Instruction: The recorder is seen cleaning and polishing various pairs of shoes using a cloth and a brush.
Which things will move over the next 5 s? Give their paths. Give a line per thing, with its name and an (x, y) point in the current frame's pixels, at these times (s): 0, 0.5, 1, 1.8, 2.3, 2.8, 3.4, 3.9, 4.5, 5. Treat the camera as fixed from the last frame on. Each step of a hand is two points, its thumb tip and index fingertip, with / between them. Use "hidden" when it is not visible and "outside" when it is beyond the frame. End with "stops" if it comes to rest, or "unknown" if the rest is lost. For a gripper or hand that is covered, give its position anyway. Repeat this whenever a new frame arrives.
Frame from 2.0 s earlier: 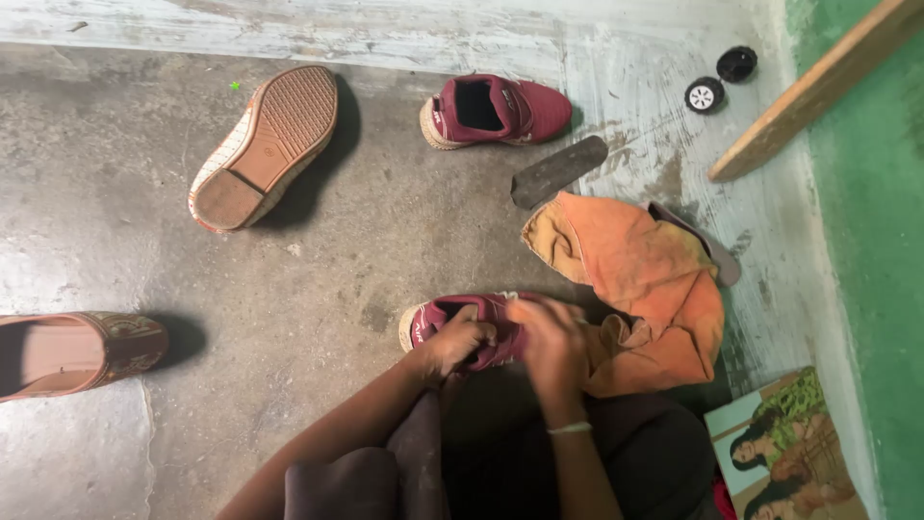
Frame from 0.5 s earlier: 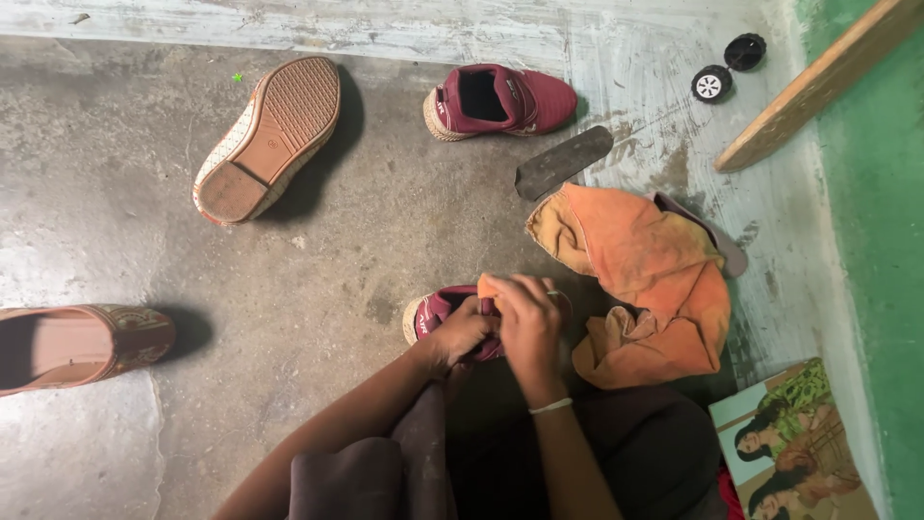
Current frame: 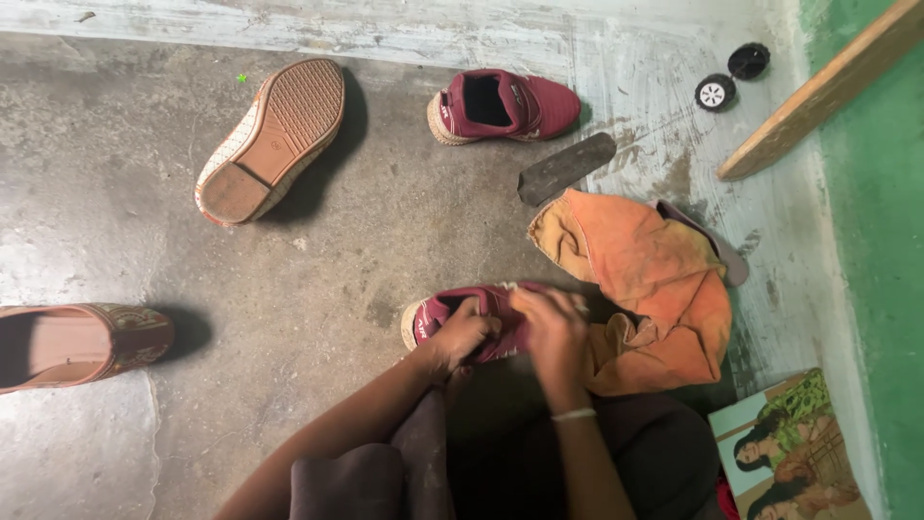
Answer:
maroon sneaker: (488, 319) (489, 322) (481, 306) (478, 309) (481, 312) (442, 258) (409, 237) (418, 255) (487, 253) (494, 284)
round orange sponge: (520, 300) (532, 301) (485, 321) (539, 308) (520, 313) (626, 294) (625, 298) (620, 299) (619, 295) (616, 306)
left hand: (498, 326)/(493, 313) (496, 326)/(494, 312) (448, 260)/(499, 288) (448, 256)/(499, 278) (502, 300)/(510, 303) (458, 272)/(462, 252) (448, 264)/(450, 237) (440, 272)/(452, 250) (455, 225)/(475, 226) (474, 255)/(502, 259)
right hand: (527, 307)/(520, 290) (537, 302)/(533, 285) (485, 331)/(493, 303) (550, 315)/(568, 305) (521, 319)/(529, 307) (630, 296)/(644, 290) (628, 297)/(636, 289) (625, 299)/(634, 291) (619, 294)/(628, 285) (623, 316)/(631, 278)

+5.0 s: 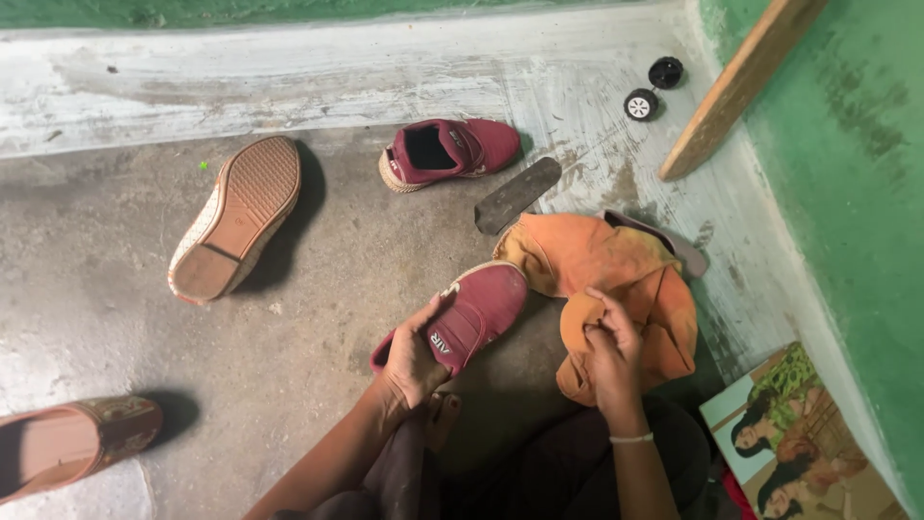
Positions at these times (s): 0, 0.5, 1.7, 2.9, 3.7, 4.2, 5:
maroon sneaker: (459, 318) (474, 340) (465, 327) (473, 325) (462, 329) (455, 356) (452, 369)
round orange sponge: (580, 319) (526, 304) (546, 267) (473, 363) (466, 355) (543, 321) (514, 340)
left hand: (433, 294)/(464, 293) (426, 304)/(483, 303) (392, 305)/(469, 304) (410, 309)/(474, 309) (427, 326)/(490, 320) (498, 391)/(491, 399) (503, 403)/(504, 382)
right hand: (588, 328)/(589, 290) (510, 318)/(525, 296) (539, 278)/(556, 250) (494, 378)/(501, 351) (493, 375)/(493, 348) (560, 347)/(557, 313) (543, 359)/(534, 332)

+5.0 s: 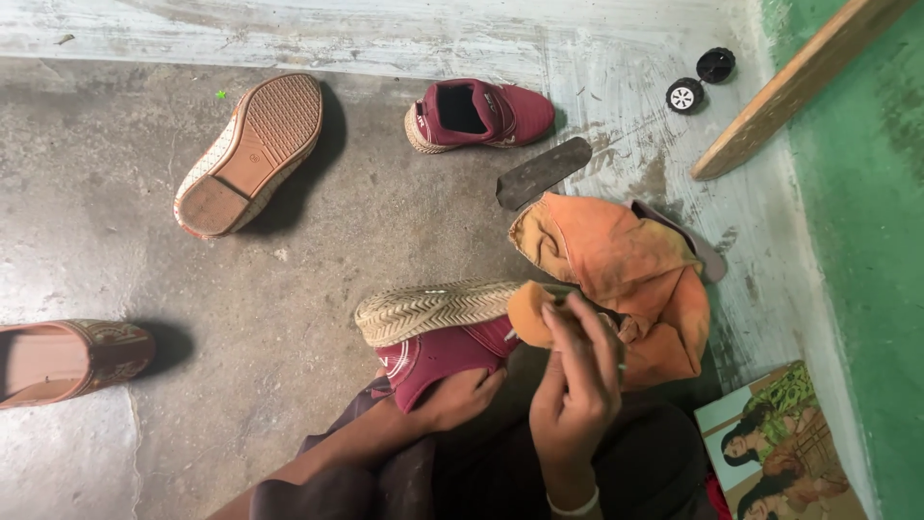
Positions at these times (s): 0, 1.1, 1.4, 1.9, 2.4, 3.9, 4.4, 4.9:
maroon sneaker: (453, 335) (461, 335) (453, 340) (444, 330) (445, 306) (450, 287) (443, 301) (453, 304)
round orange sponge: (531, 313) (556, 327) (507, 347) (583, 296) (602, 290) (482, 339) (507, 317) (523, 332)
left hand: (501, 376)/(504, 356) (488, 382)/(504, 343) (488, 384)/(505, 340) (483, 374)/(484, 373) (466, 345)/(448, 376) (401, 273)/(447, 264) (444, 324)/(458, 317) (453, 324)/(426, 336)
right hand: (559, 337)/(554, 307) (571, 340)/(566, 323) (543, 353)/(533, 332) (595, 314)/(596, 290) (606, 304)/(615, 283) (481, 353)/(497, 326) (509, 321)/(523, 293) (521, 336)/(535, 309)

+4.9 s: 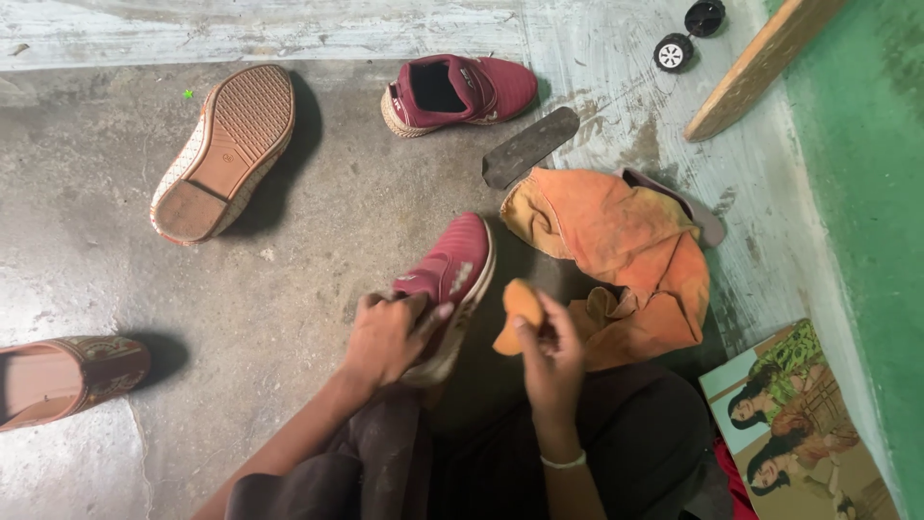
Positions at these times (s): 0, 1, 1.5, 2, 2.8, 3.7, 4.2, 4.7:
maroon sneaker: (445, 292) (473, 311) (486, 316) (501, 338) (465, 295) stops
round orange sponge: (518, 315) (456, 349) (492, 327) (519, 318) (477, 319) (453, 336) (447, 374) (450, 362)
left hand: (446, 312)/(421, 326) (429, 310)/(439, 334) (444, 320)/(444, 344) (482, 364)/(483, 354) (441, 319)/(441, 299) stops
right hand: (516, 319)/(529, 291) (481, 372)/(462, 343) (502, 349)/(499, 323) (531, 325)/(541, 302) (474, 332)/(480, 323) (463, 355)/(466, 334) (462, 374)/(464, 356) (465, 370)/(463, 356)

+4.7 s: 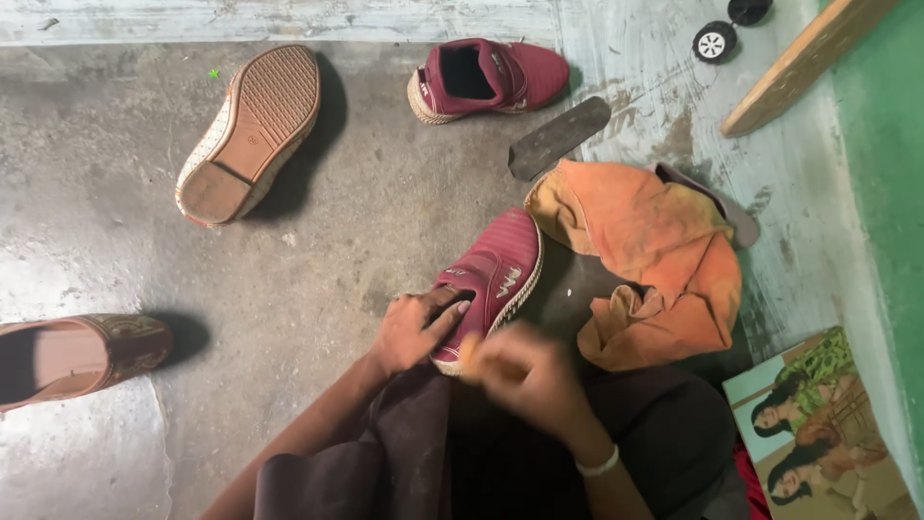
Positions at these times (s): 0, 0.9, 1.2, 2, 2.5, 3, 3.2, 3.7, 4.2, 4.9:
round orange sponge: (472, 355) (523, 270) (533, 297) (524, 274) (570, 251) (531, 266) (567, 247) (522, 273) (576, 247) (556, 252)
left hand: (462, 309)/(459, 295) (477, 322)/(471, 301) (494, 360)/(488, 314) (458, 275)/(459, 270) (488, 251)/(500, 256) (488, 268)/(504, 268) (480, 277)/(490, 274) (483, 284)/(493, 284) (492, 311)/(489, 297) (498, 320)/(494, 311)
right hand: (487, 364)/(485, 349) (544, 290)/(537, 266) (541, 317)/(533, 290) (532, 297)/(537, 272) (568, 274)/(574, 246) (544, 288)/(551, 260) (571, 272)/(580, 238) (538, 293)/(539, 273) (574, 272)/(578, 256) (560, 272)/(560, 262)

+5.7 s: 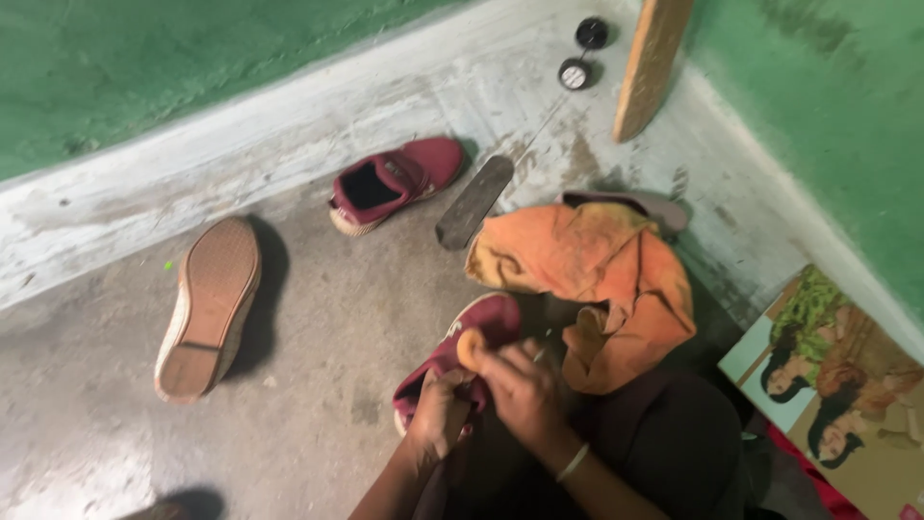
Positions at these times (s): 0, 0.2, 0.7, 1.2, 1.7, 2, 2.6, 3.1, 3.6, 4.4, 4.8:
round orange sponge: (471, 347) (499, 312) (475, 338) (512, 303) (473, 342) (481, 334) (507, 306) (469, 349) (511, 322) (498, 311) (494, 310)
left hand: (467, 373)/(465, 366) (466, 372)/(462, 365) (465, 375)/(456, 366) (484, 383)/(473, 370) (479, 385)/(477, 370) (477, 384)/(474, 369) (471, 379)/(456, 371) (461, 376)/(456, 370) (456, 373)/(458, 361) (405, 331)/(451, 324) (406, 330)/(453, 324)
right hand: (493, 358)/(486, 346) (514, 330)/(509, 320) (496, 347)/(492, 334) (519, 322)/(517, 305) (497, 351)/(488, 334) (504, 344)/(496, 325) (520, 329)/(517, 310) (488, 358)/(478, 341) (514, 332)/(517, 310) (497, 331)/(497, 305) (500, 323)/(497, 302)

